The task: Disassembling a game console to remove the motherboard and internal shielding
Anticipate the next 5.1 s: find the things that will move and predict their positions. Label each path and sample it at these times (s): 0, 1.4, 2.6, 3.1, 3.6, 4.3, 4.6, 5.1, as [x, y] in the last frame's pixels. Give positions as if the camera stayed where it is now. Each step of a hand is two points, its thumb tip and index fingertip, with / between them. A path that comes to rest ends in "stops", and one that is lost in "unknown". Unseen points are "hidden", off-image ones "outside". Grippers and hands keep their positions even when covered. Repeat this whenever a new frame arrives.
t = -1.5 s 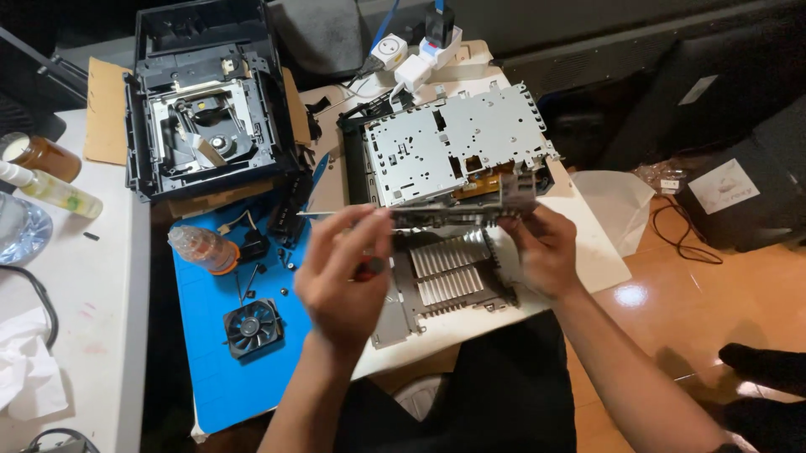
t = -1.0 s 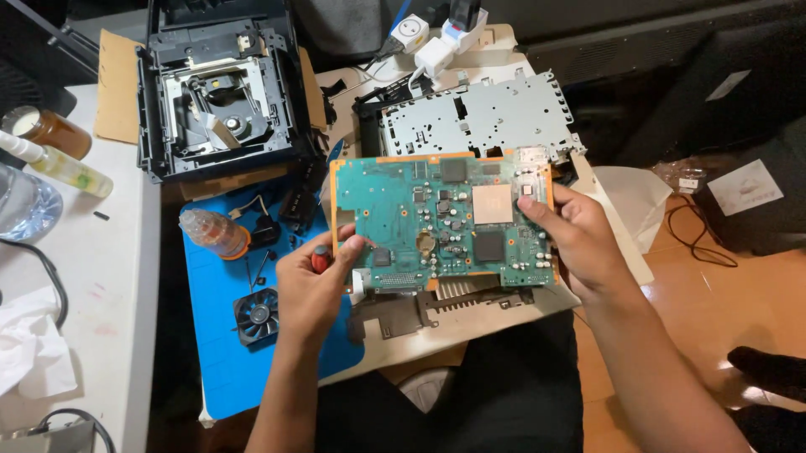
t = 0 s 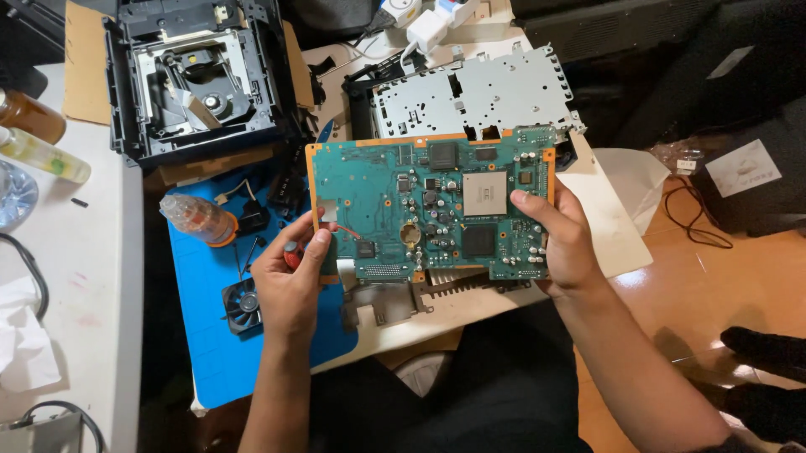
green motherboard: [432, 208] [406, 208] [408, 201] [417, 219] [424, 217] [424, 240] stops
red-handled screwdriver: [292, 257] [280, 256] [279, 252] [288, 254] [285, 256] [295, 265] [235, 235] [277, 236]
left hand: [326, 232]/[317, 208] [306, 229]/[299, 209] [302, 240]/[295, 214] [307, 241]/[319, 234] [296, 240]/[314, 241] [318, 249]/[306, 242] [242, 244]/[233, 207] [277, 253]/[272, 233]
right hand: [508, 188]/[506, 171] [468, 246]/[473, 179] [460, 269]/[474, 228] [487, 282]/[495, 248] [527, 244]/[523, 265] [504, 256]/[528, 279] [508, 259]/[536, 277] [522, 233]/[528, 249]

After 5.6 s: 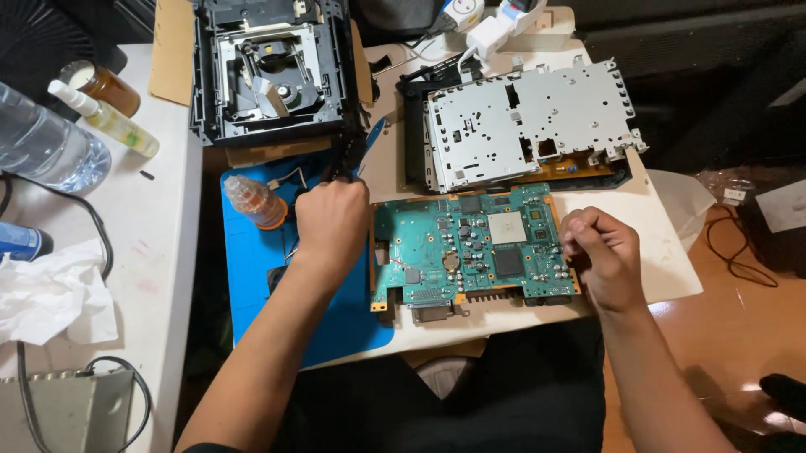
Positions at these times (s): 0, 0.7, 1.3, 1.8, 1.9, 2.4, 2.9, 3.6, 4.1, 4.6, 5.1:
thin black tweezers: hidden hidden [430, 199] [457, 201] [452, 197] [461, 212] [461, 216] [470, 209] [462, 208] [452, 213] [455, 217]
left hand: [350, 202]/[354, 206] [346, 181]/[355, 190] [445, 200]/[450, 195] [467, 213]/[466, 206] [460, 209]/[463, 201] [463, 219]/[467, 207] [468, 224]/[481, 213] [464, 223]/[482, 197] [464, 222]/[474, 207] [458, 222]/[459, 207] [461, 226]/[464, 211]
right hand: [572, 220]/[571, 245] [568, 221]/[568, 245] [479, 203]/[475, 203] [472, 236]/[472, 242] [474, 231]/[472, 237] [480, 230]/[481, 230] [478, 231]/[480, 229] [478, 227]/[475, 225] [479, 228]/[476, 227] [483, 243]/[471, 236] [483, 258]/[472, 237]

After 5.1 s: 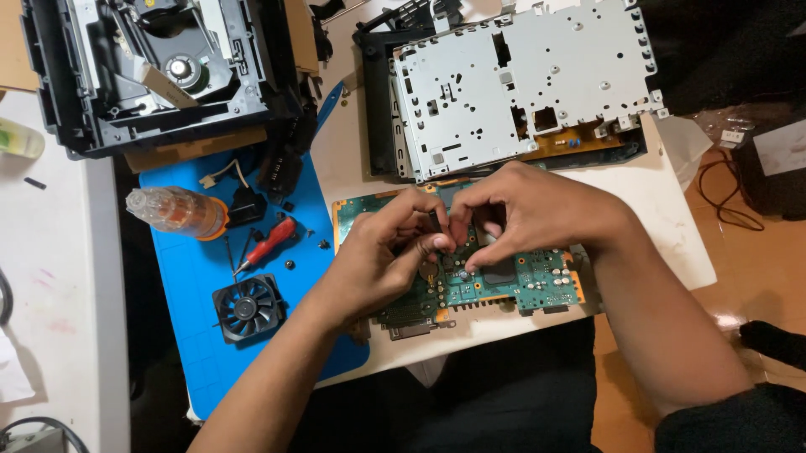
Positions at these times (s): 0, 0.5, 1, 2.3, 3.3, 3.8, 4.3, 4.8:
thin black tweezers: [438, 226] [457, 235] [459, 219] [426, 265] [420, 288] [418, 278] [422, 299] [420, 301]
left hand: [446, 237]/[450, 220] [459, 241]/[484, 226] [458, 231]/[484, 197] [450, 267]/[442, 259] [451, 270]/[460, 273] [446, 268]/[448, 268] [457, 271]/[466, 276] [457, 273]/[466, 280]
right hand: [475, 269]/[459, 243] [467, 265]/[474, 243] [469, 269]/[470, 244] [476, 277]/[465, 271] stops

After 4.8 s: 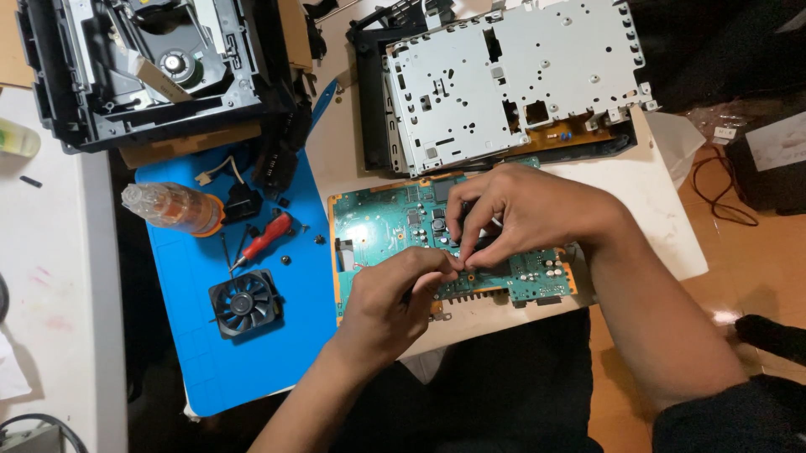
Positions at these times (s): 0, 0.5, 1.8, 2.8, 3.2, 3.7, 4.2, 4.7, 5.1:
thin black tweezers: [409, 291] hidden hidden [426, 210] [420, 209] [424, 215] [424, 217] [424, 221] [394, 278]
left hand: [446, 262]/[455, 269] [444, 266]/[460, 268] [461, 237]/[478, 230] [438, 222]/[437, 209] [432, 215]/[430, 198] [437, 227]/[440, 210] [436, 228]/[439, 216] [438, 234]/[444, 224] [422, 265]/[429, 260]
right hand: [466, 268]/[459, 263] [466, 266]/[460, 261] [464, 210]/[458, 214] [472, 240]/[460, 229] [468, 244]/[460, 234] [470, 238]/[462, 234] [471, 237]/[464, 233] [477, 233]/[463, 233] [465, 240]/[453, 245]

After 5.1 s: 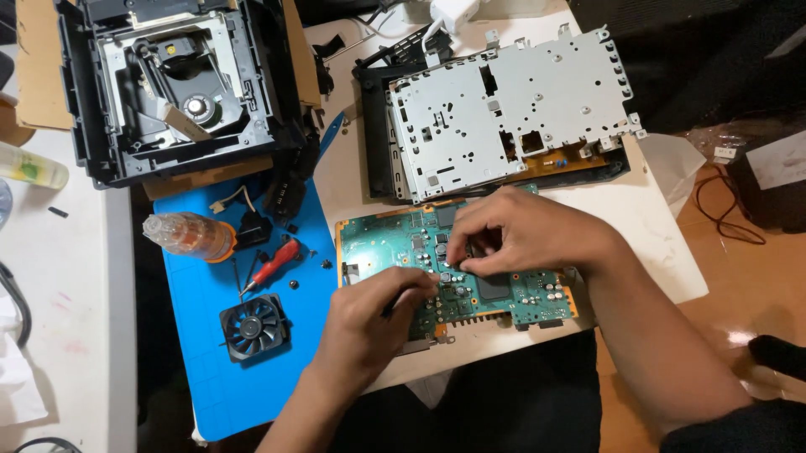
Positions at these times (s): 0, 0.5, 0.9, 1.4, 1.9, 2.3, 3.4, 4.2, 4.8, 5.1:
thin black tweezers: [397, 302] [401, 325] [391, 320] [342, 268] [323, 264] [326, 267] [400, 212] [407, 226] [402, 217] [401, 221]
left hand: [423, 289]/[430, 285] [425, 312]/[428, 312] [427, 313]/[425, 311] [360, 266]/[351, 262] [338, 260]/[327, 253] [338, 261]/[325, 259] [418, 217]/[414, 208] [421, 234]/[419, 228] [426, 224]/[423, 217] [420, 224]/[416, 218]
right hand: [465, 264]/[453, 270] [454, 275]/[442, 277] [452, 275]/[444, 277] [461, 268]/[448, 272] [465, 278]/[459, 278] [460, 297]/[455, 297] [461, 240]/[448, 226] [452, 256]/[445, 238] [448, 253]/[442, 255] [448, 252]/[443, 252]

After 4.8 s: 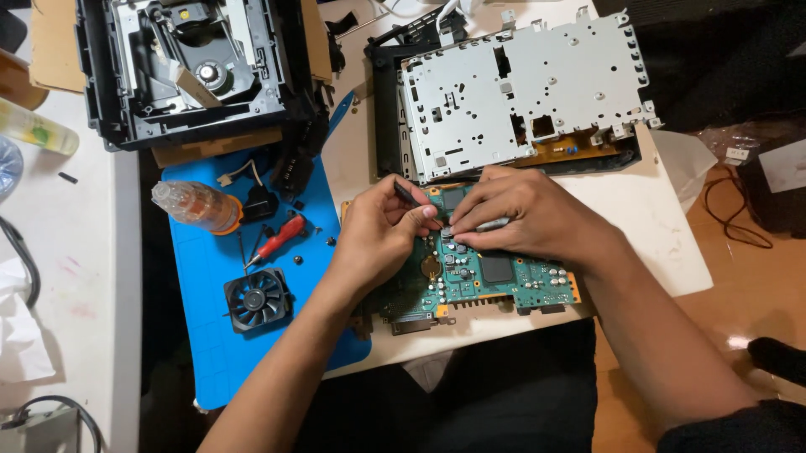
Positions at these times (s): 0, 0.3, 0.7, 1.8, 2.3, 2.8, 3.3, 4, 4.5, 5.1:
thin black tweezers: [411, 200] [410, 204] [416, 213] [426, 214] [382, 198] [340, 182] [404, 214] [431, 228] [429, 224] [426, 222]
left hand: [435, 208]/[431, 201] [429, 207]/[425, 201] [434, 216]/[431, 210] [443, 224]/[442, 217] [451, 235]/[475, 233] [354, 176]/[347, 159] [430, 222]/[423, 191] [448, 239]/[447, 234] [446, 233]/[444, 229] [448, 231]/[446, 227]
right hand: [456, 237]/[450, 239] [456, 236]/[452, 235] [457, 236]/[451, 239] [464, 236]/[464, 238] [471, 235]/[470, 240] [466, 233]/[459, 228] [464, 242]/[464, 240] [472, 245]/[468, 244] [468, 249]/[466, 247] [465, 248]/[463, 249]

